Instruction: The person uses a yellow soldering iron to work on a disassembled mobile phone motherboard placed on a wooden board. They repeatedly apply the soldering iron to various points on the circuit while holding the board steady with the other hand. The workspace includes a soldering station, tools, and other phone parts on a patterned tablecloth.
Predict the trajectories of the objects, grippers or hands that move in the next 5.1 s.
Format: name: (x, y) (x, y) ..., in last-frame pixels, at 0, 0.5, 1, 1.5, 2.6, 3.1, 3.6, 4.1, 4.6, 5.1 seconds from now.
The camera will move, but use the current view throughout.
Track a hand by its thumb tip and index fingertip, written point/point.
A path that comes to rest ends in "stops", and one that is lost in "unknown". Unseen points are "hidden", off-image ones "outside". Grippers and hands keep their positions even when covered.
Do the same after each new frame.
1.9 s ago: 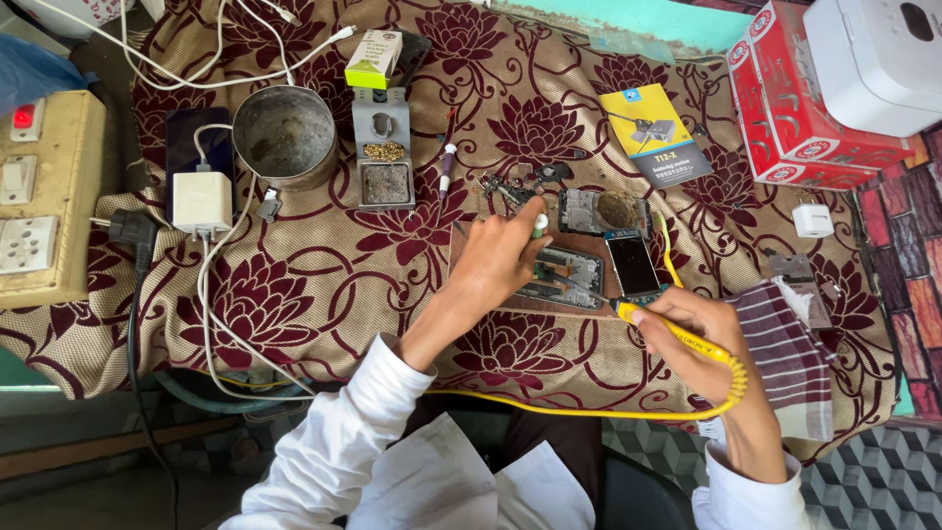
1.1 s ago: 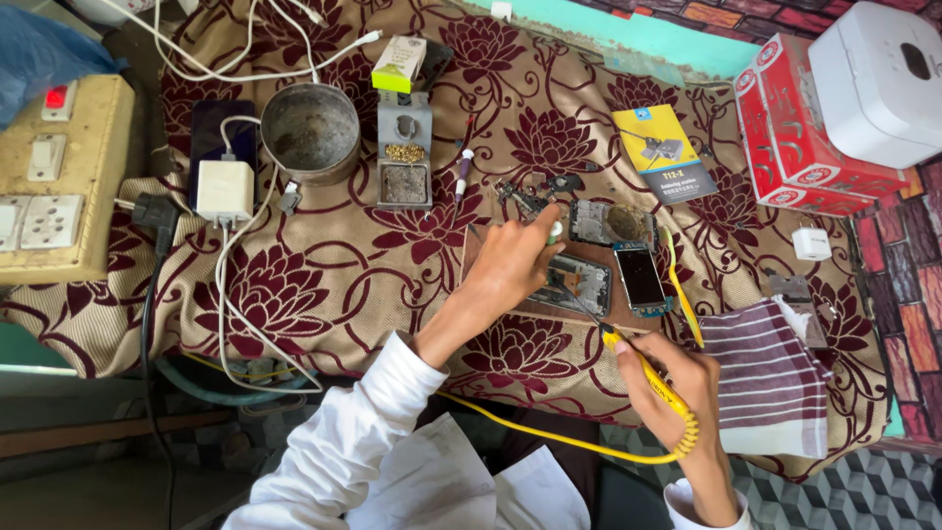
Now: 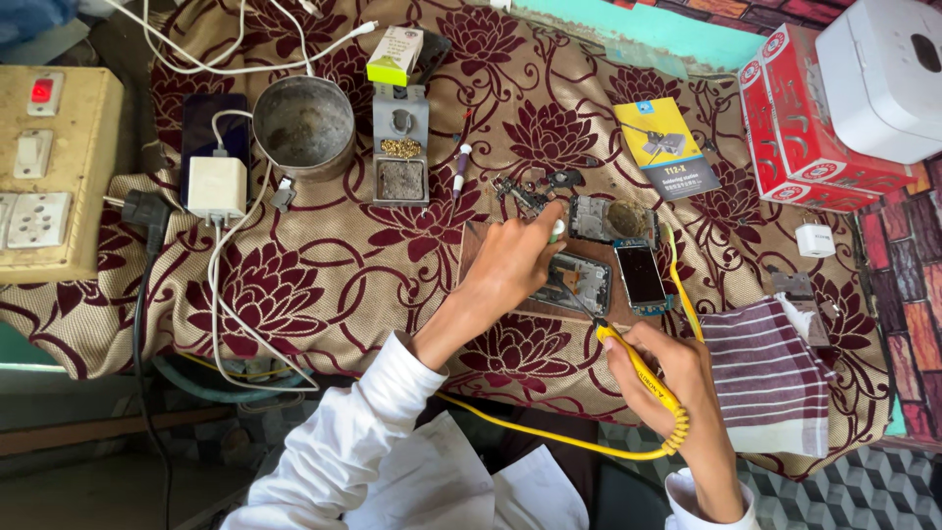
yellow soldering iron: (623, 349) (640, 330) (629, 345) (624, 362) (606, 355) (640, 316) (635, 298) (653, 325) (640, 327) (631, 300)
right hand: (610, 345)/(620, 355) (636, 325)/(649, 348) (620, 336)/(626, 355) (623, 355)/(627, 357) (594, 355)/(603, 357) (639, 307)/(640, 321) (632, 293)/(642, 306) (651, 316)/(657, 329) (638, 317)/(647, 328) (631, 284)/(652, 306)

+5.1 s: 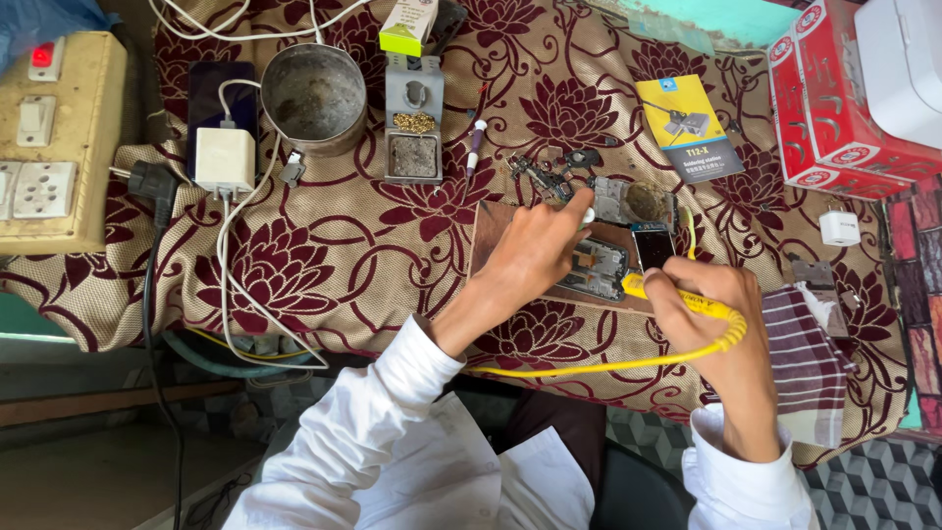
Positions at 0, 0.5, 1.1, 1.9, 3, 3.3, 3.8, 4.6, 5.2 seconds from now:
yellow soldering iron: (651, 290) (613, 320) (618, 292) (652, 301) (577, 359) (581, 360) (578, 361) (614, 324) (608, 332)
right hand: (652, 274)/(673, 298) (597, 313)/(620, 327) (609, 283)/(631, 303) (652, 294)/(660, 305) (568, 365)/(577, 361) (575, 360)/(582, 353) (571, 362)/(580, 360) (601, 318)/(624, 336) (597, 327)/(611, 338)

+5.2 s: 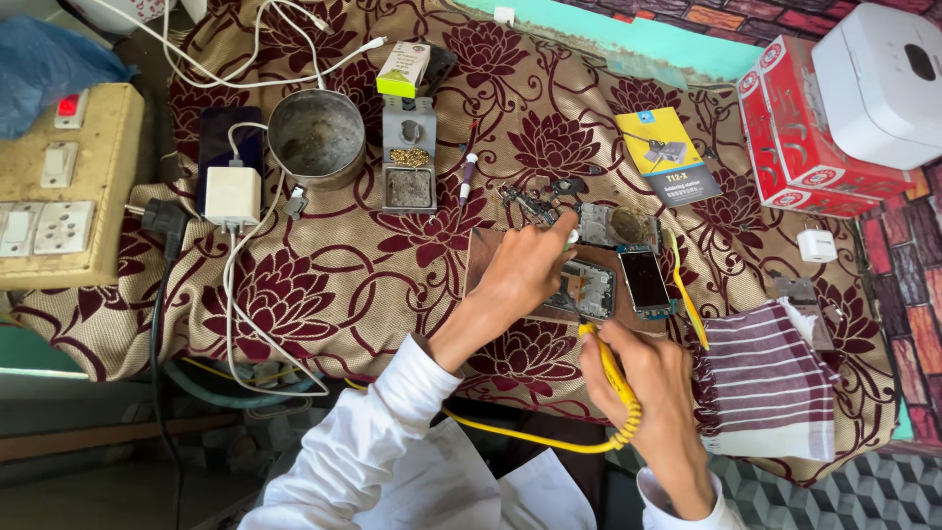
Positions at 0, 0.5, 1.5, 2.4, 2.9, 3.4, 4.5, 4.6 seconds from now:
yellow soldering iron: (598, 344) (589, 348) (587, 359) (638, 361) (636, 360) (645, 349) (660, 314) (661, 313)
right hand: (587, 340)/(601, 351) (579, 344)/(592, 355) (581, 355)/(592, 370) (638, 350)/(641, 363) (635, 348)/(640, 361) (642, 342)/(642, 361) (654, 313)/(656, 327) (654, 315)/(656, 326)

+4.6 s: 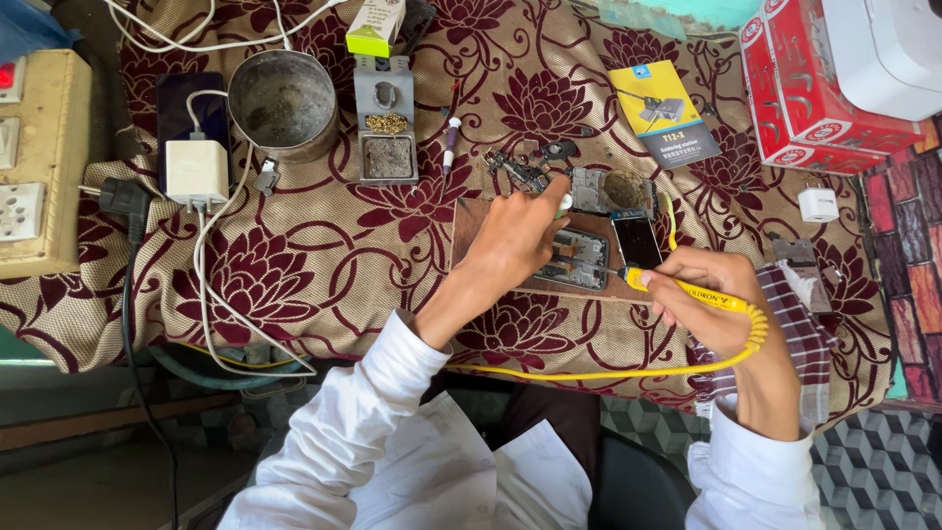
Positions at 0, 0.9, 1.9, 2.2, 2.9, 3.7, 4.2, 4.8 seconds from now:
yellow soldering iron: (658, 283) (659, 275) (662, 277) (659, 283) (659, 284) (655, 287) (662, 300) (656, 313)
right hand: (650, 285)/(653, 296) (656, 265)/(661, 292) (659, 265)/(660, 292) (650, 282)/(654, 295) (647, 281)/(652, 296) (653, 274)/(659, 311) (658, 297)/(655, 300) (668, 314)/(657, 297)

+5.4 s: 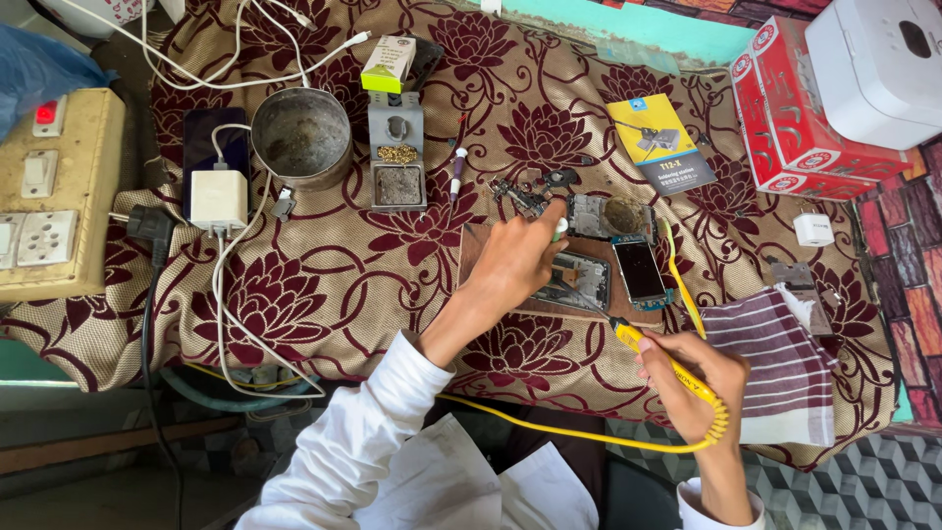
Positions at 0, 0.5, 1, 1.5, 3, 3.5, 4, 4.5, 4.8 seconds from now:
green screwdriver with white cap: (559, 228) (561, 230) (561, 230) (563, 227) hidden hidden hidden (543, 235) (540, 241)
right hand: (647, 347)/(645, 340) (646, 352)/(643, 351) (653, 338)/(647, 355) (663, 343)/(657, 353) (644, 350)/(645, 368) (641, 352)/(641, 368) (640, 347)/(645, 363) (642, 350)/(645, 367) (632, 357)/(639, 371)

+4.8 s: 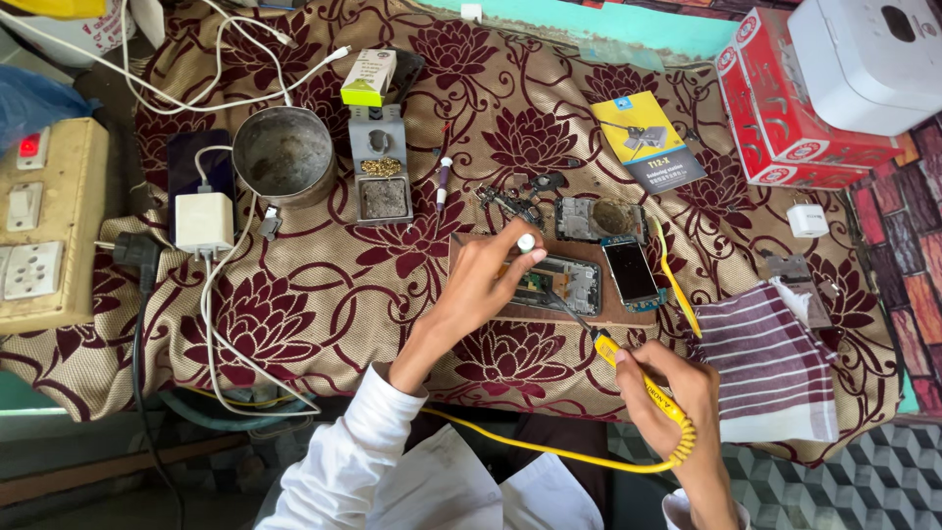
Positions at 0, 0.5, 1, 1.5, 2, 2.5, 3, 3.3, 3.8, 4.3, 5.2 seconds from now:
yellow soldering iron: (621, 364) (615, 362) (612, 365) (600, 361) (583, 376) (573, 374) (576, 375) (578, 382) (585, 359) (605, 373) (676, 268)
right hand: (622, 360)/(630, 374) (617, 360)/(625, 372) (614, 364)/(620, 372) (596, 364)/(603, 365) (580, 380)/(587, 379) (566, 379)/(572, 374) (569, 380)/(576, 370) (578, 386)/(585, 386) (586, 363)/(592, 370) (606, 373)/(612, 372) (674, 253)/(671, 259)

